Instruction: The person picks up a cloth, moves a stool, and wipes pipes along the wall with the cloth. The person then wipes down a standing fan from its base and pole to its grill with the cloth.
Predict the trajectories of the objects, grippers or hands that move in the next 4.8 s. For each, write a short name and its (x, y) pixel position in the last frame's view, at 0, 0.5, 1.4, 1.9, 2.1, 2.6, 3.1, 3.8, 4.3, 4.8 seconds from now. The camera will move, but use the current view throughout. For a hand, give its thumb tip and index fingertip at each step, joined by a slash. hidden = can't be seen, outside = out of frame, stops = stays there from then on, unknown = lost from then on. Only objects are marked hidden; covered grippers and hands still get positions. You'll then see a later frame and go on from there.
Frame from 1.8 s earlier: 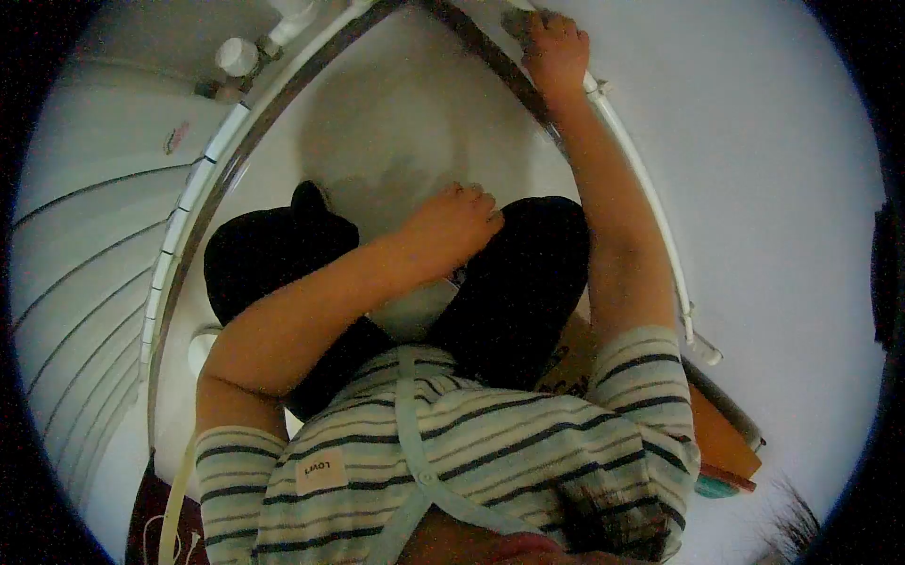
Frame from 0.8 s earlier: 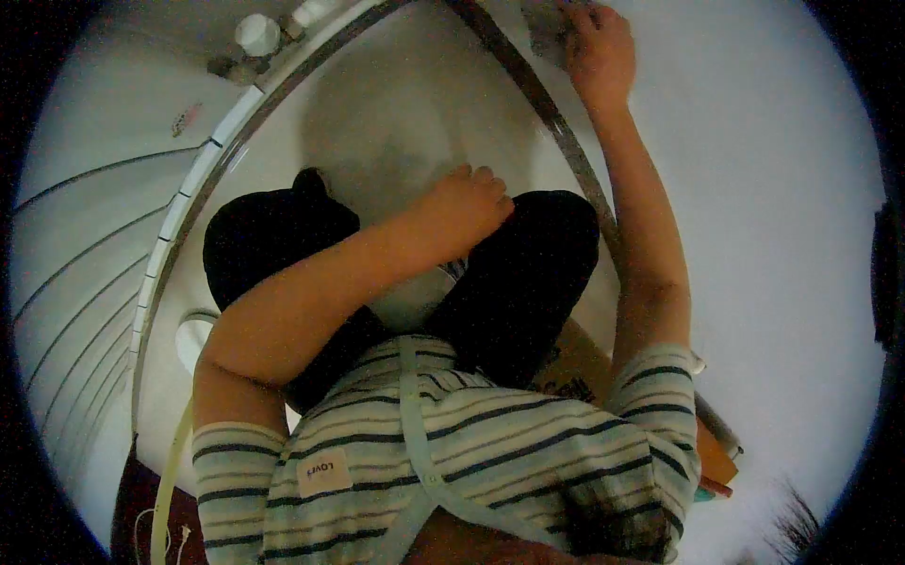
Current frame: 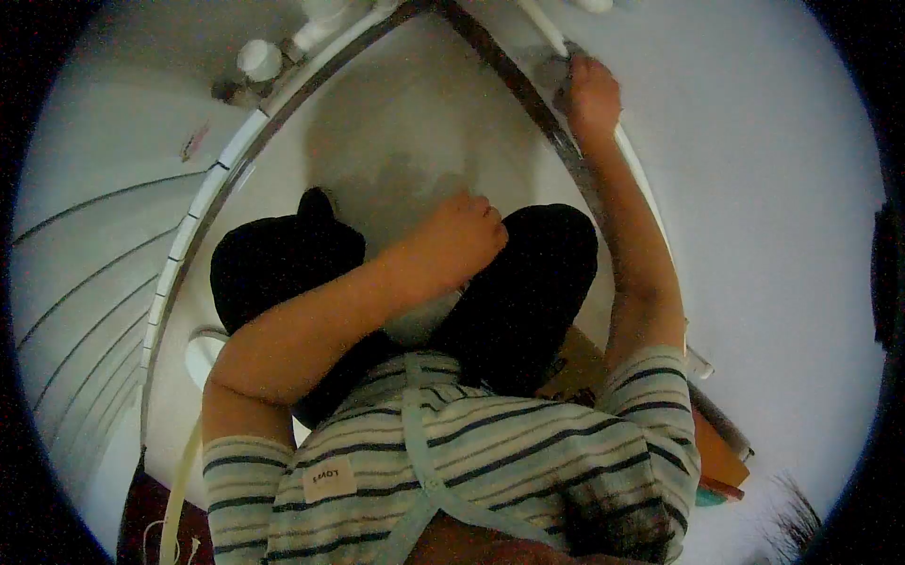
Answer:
gray cleaning cloth: (566, 78) (515, 22) (573, 96) outside outside outside outside outside outside outside
left hand: (477, 247)/(487, 234) (471, 235)/(484, 214) (446, 229)/(461, 199) (454, 266)/(470, 240) (462, 278)/(478, 259) (434, 228)/(449, 197) (403, 283)/(418, 244) (389, 277)/(396, 236) (384, 277)/(384, 249) (413, 281)/(426, 246)
right hand: (570, 81)/(573, 50) (541, 28)/(540, 1) (591, 105)/(593, 87) (586, 9)/outside (570, 2)/outside outside outside outside outside outside

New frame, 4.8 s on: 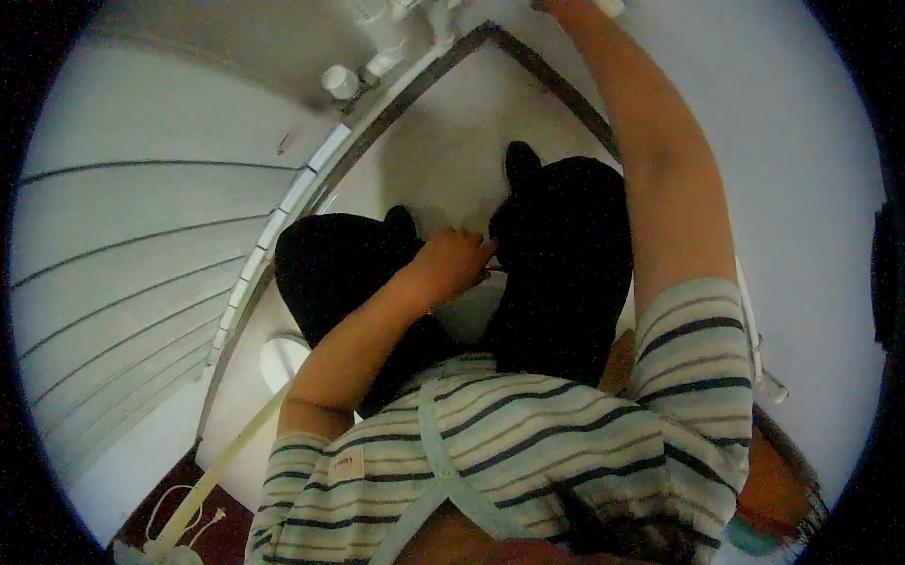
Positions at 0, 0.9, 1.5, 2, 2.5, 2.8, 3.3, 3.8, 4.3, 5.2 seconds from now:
gray cleaning cloth: (539, 4) outside outside outside outside (459, 13) (437, 50) (420, 91) (419, 84) (398, 113)
left hand: (480, 273)/(492, 241) (460, 258)/(465, 233) (465, 255)/(467, 235) (459, 259)/(460, 245) (458, 265)/(459, 248) (464, 261)/(464, 246) (448, 261)/(457, 236) (447, 268)/(445, 251) (439, 272)/(438, 255) (446, 275)/(446, 250)
right hand: outside (563, 8)/outside outside outside outside (470, 18)/outside (449, 33)/(458, 30) (427, 76)/(434, 72) (417, 71)/(430, 66) (400, 108)/(391, 100)

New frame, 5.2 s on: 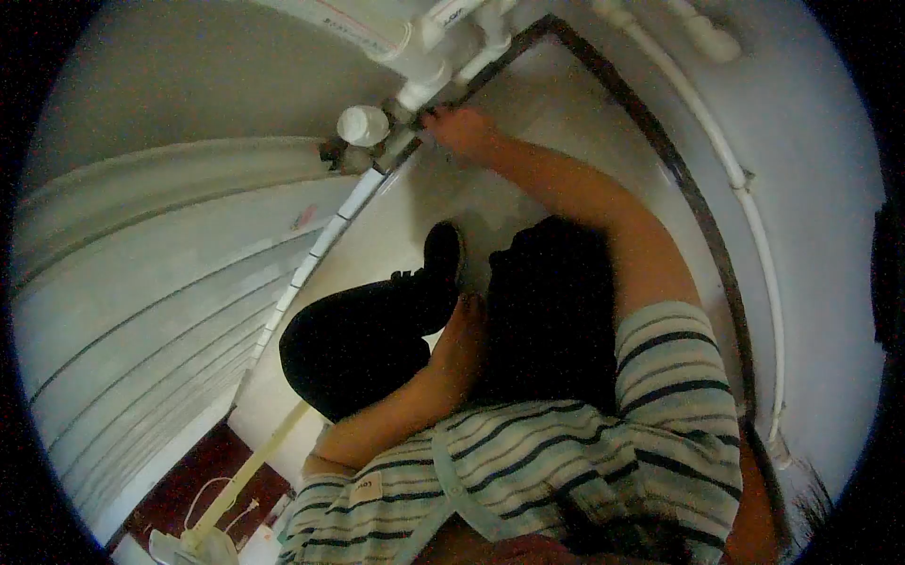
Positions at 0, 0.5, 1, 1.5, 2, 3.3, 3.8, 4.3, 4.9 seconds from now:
gray cleaning cloth: (441, 130) (477, 104) (497, 166) (411, 463) (423, 458) (413, 170) (382, 207) (351, 73) outside
left hand: (486, 340)/(488, 311) (495, 372)/(505, 341) (494, 400)/(502, 371) (386, 457)/(356, 397) (399, 444)/(395, 395) (460, 384)/(472, 340) (465, 390)/(479, 355) (467, 402)/(481, 370) (470, 380)/(485, 348)
right hand: (443, 124)/(433, 113) (487, 115)/(469, 100) (489, 155)/(500, 125) (433, 514)/(409, 496) (431, 487)/(394, 473) (418, 123)/(449, 106) (382, 163)/(419, 142) (350, 28)/outside outside

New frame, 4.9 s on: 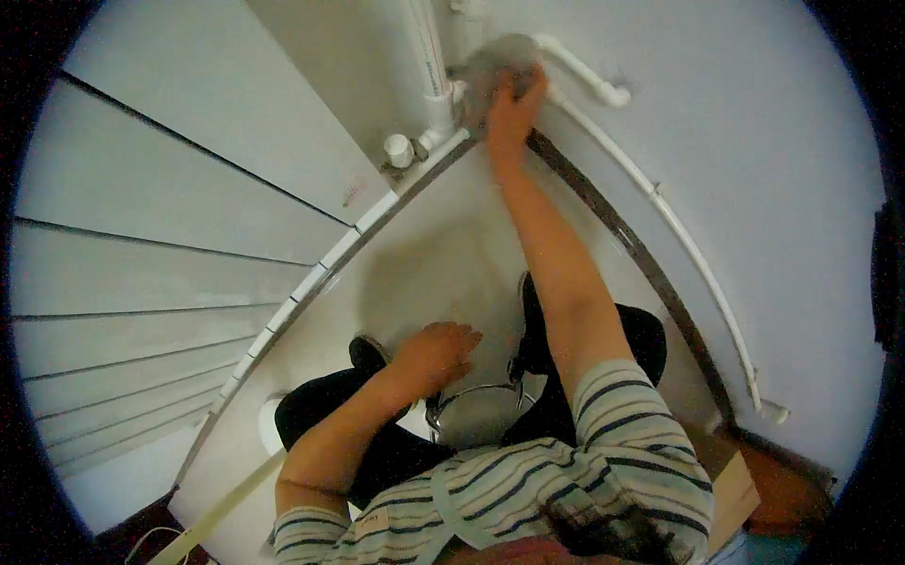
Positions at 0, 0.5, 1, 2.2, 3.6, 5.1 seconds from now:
gray cleaning cloth: (498, 76) (509, 118) outside outside (521, 74) (423, 166)
left hand: (466, 367)/(476, 335) (466, 361)/(474, 330) (460, 364)/(471, 336) (459, 369)/(470, 341) (454, 369)/(465, 342) (453, 372)/(449, 357)
right hand: (491, 75)/(519, 60) (517, 88)/(532, 76) unknown

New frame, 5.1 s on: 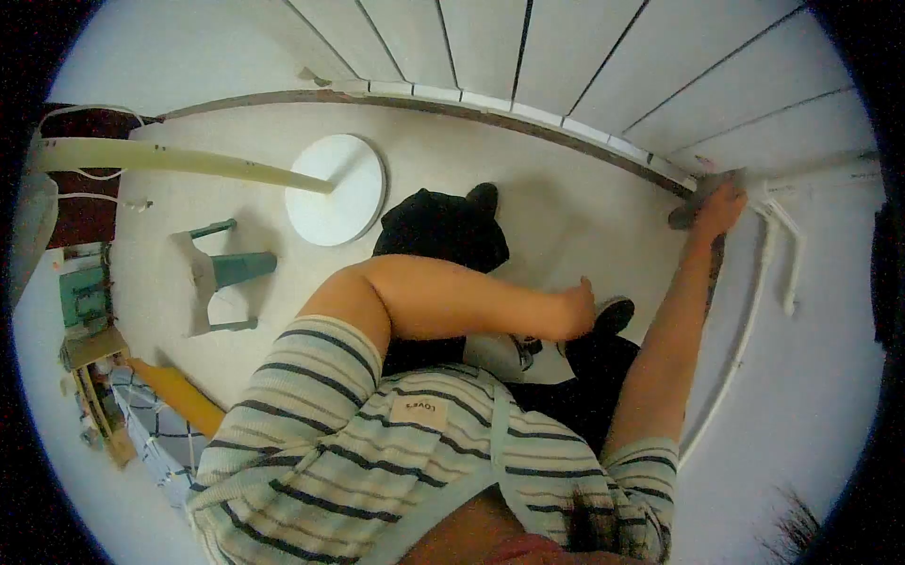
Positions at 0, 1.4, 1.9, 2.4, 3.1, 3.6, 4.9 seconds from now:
gray cleaning cloth: (706, 199) (722, 133) (562, 41) (525, 107) (555, 114) (519, 108) (519, 105)
left hand: (563, 329)/(570, 316) (486, 114)/(485, 74) (367, 36)/(355, 30) (403, 52)/(398, 55) (505, 119)/(512, 111) (503, 98)/(501, 82) (557, 187)/(577, 147)
right hand: (726, 176)/(737, 184) (748, 121)/(780, 144) (541, 58)/(547, 27) (557, 129)/(544, 115) (549, 115)/(576, 120) (520, 108)/(533, 101) (503, 109)/(537, 105)

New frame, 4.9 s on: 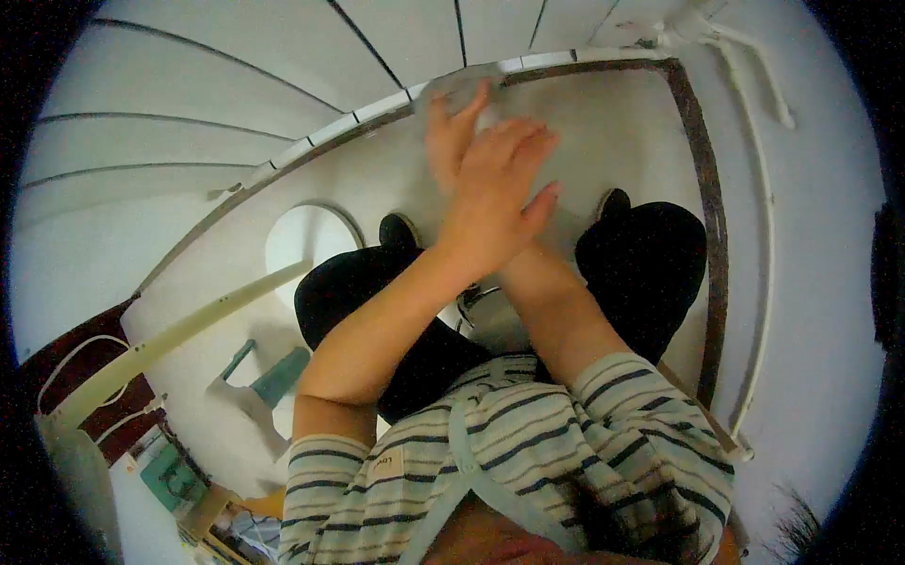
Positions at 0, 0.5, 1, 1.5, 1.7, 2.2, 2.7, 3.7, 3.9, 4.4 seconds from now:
gray cleaning cloth: (457, 96) (353, 147) (270, 205) (334, 154) (452, 107) (593, 93) (596, 99) (617, 74) (586, 78) (522, 83)
left hand: (549, 189)/(551, 136) (521, 207)/(502, 137) (430, 180)/(387, 111) (441, 181)/(416, 110) (453, 183)/(435, 114) (546, 191)/(549, 134) (609, 206)/(621, 169) (574, 208)/(590, 170) (583, 212)/(597, 174) (559, 231)/(580, 191)
right hand: (443, 108)/(476, 86) (341, 159)/(352, 120) (265, 208)/(270, 183) (358, 112)/(337, 115) (472, 83)/(445, 80) (628, 83)/(606, 67) (628, 90)/(607, 82) (621, 56)/(619, 58) (569, 65)/(595, 64) (507, 76)/(542, 66)

